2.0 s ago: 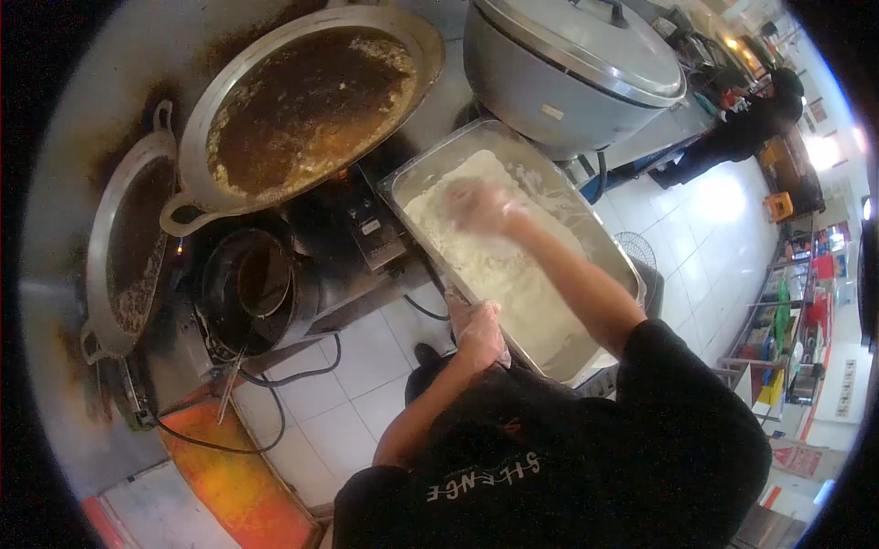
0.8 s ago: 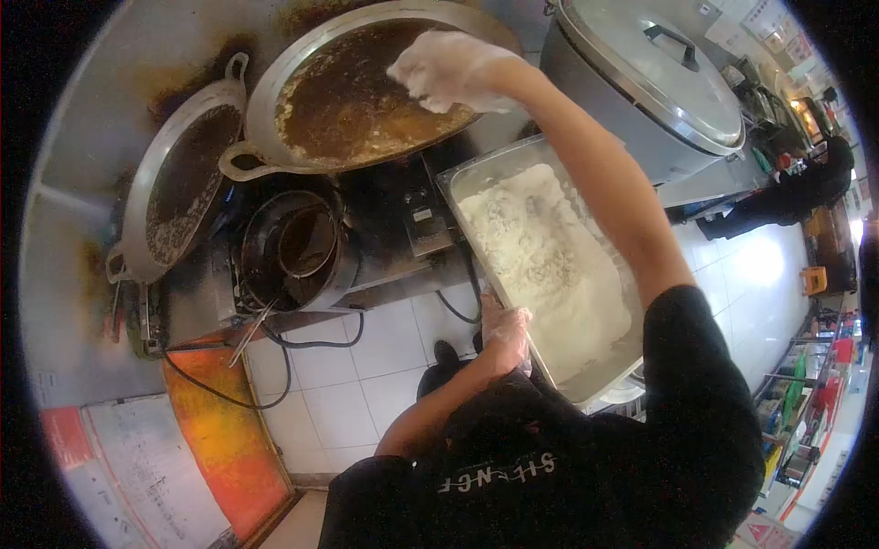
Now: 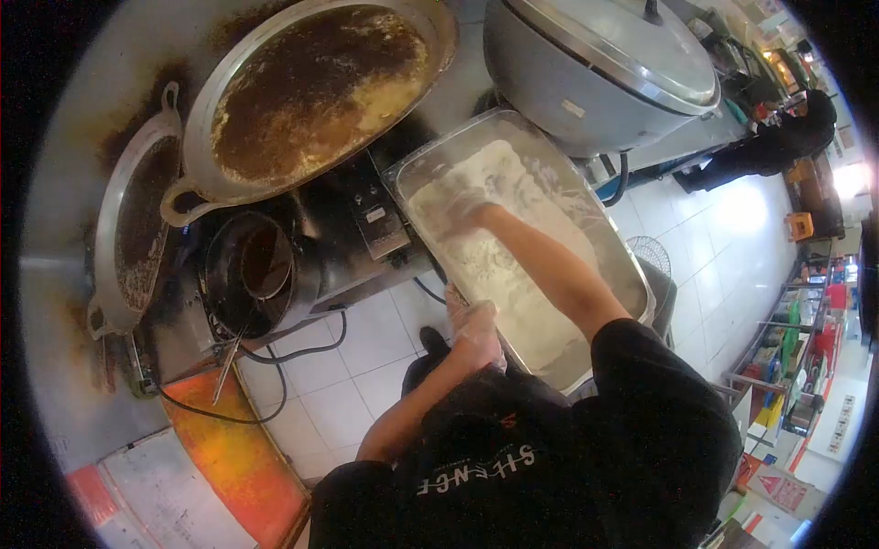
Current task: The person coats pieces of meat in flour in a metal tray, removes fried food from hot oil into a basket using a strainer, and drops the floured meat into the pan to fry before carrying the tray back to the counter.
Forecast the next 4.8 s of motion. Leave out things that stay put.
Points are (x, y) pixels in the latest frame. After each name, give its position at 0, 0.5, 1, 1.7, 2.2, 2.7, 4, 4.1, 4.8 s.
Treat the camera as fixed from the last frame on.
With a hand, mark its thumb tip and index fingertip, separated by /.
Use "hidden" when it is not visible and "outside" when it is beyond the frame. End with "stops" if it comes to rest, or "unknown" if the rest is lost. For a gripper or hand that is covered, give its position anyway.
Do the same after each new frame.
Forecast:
metal tray of flour: (519, 250) (511, 251) (512, 250) (515, 252) (513, 253) (511, 253) (500, 267) (510, 259) (508, 247)
left hand: (495, 310)/(468, 278) (494, 317)/(469, 282) (494, 309)/(472, 290) (492, 305)/(477, 290) (463, 286)/(487, 292) (463, 287)/(466, 269) (491, 309)/(465, 281) stops
right hand: (442, 224)/(424, 192) (516, 201)/(504, 188) (505, 193)/(495, 178) (531, 203)/(519, 189) (526, 225)/(522, 209) (539, 226)/(528, 208) (345, 151)/(347, 142) (466, 165)/(465, 161) (507, 180)/(503, 172)

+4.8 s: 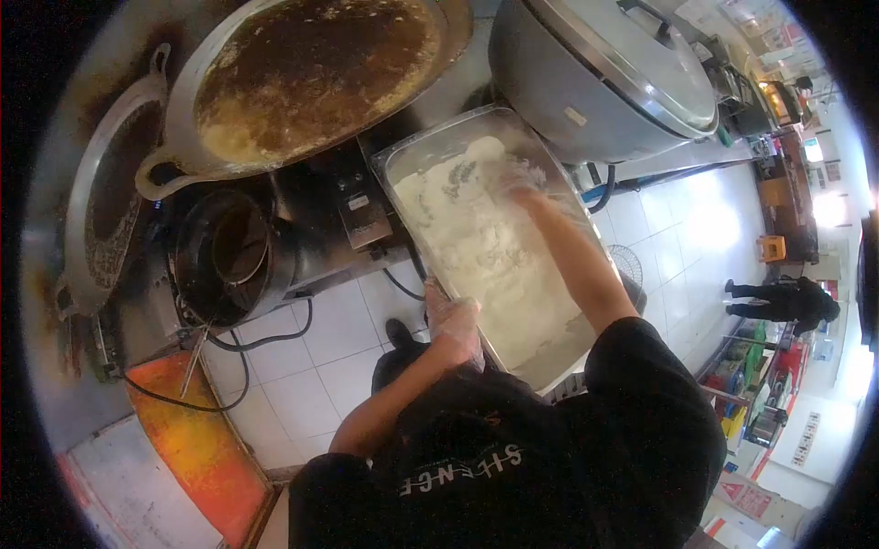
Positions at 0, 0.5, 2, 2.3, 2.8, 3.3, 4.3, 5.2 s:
metal tray of flour: (494, 247) (498, 248) (501, 249) (497, 249) (499, 251) (500, 251) (502, 263) (501, 247)
handful of floured meat pieces: hidden hidden hidden hidden hidden (503, 185) (279, 120) (300, 131)
right hand: (494, 179)/(491, 170) (474, 191)/(476, 180) (513, 202)/(516, 191) (516, 213)/(512, 203) (522, 241)/(516, 226) (496, 190)/(501, 177) (284, 140)/(289, 127) (491, 234)/(483, 222)

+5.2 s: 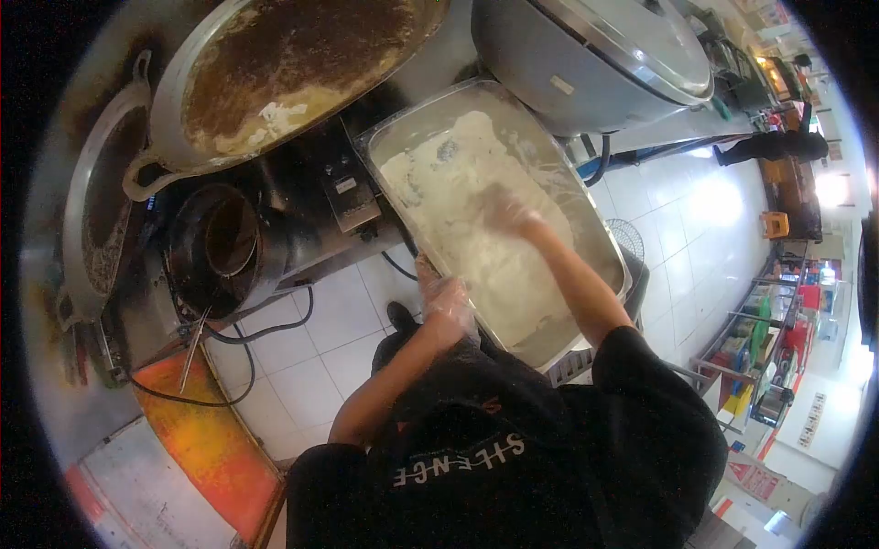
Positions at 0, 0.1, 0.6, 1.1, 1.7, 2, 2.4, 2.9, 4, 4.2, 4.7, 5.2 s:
handful of floured meat pieces: hidden hidden hidden hidden hidden hidden hidden hidden hidden hidden (502, 184) (457, 47)
left hand: (467, 279)/(445, 247) (467, 281)/(440, 249) (467, 282)/(442, 251) (467, 279)/(441, 249) (471, 278)/(439, 248) (475, 279)/(445, 249) (472, 279)/(442, 251) (470, 281)/(440, 248) (469, 282)/(450, 256) (461, 281)/(455, 267) (476, 278)/(443, 244) (468, 273)/(443, 246)
right hand: (484, 210)/(475, 199) (487, 183)/(481, 172) (453, 202)/(447, 190) (472, 207)/(465, 197) (484, 179)/(476, 164) (465, 177)/(460, 167) (478, 178)/(472, 165) (471, 214)/(468, 203) (434, 227)/(433, 217) (461, 218)/(459, 208) (488, 203)/(489, 188) (442, 66)/(439, 44)

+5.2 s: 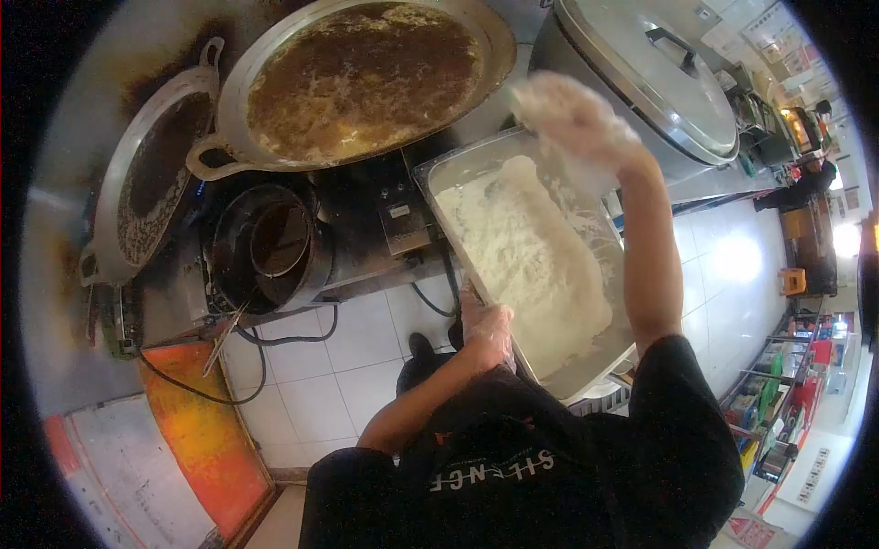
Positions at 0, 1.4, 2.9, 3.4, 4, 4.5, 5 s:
metal tray of flour: (529, 264) (531, 261) (533, 260) (531, 263) (552, 371) outside outside
left hand: (508, 307)/(487, 280) (498, 310)/(500, 310) (496, 285)/(498, 277) (497, 288)/(496, 270) (496, 378)/(483, 361) outside/(501, 530) outside
right hand: (521, 117)/(515, 95) (537, 254)/(538, 236) (490, 106)/(484, 100) (649, 274)/(661, 272) (572, 454)/(570, 453) outside outside

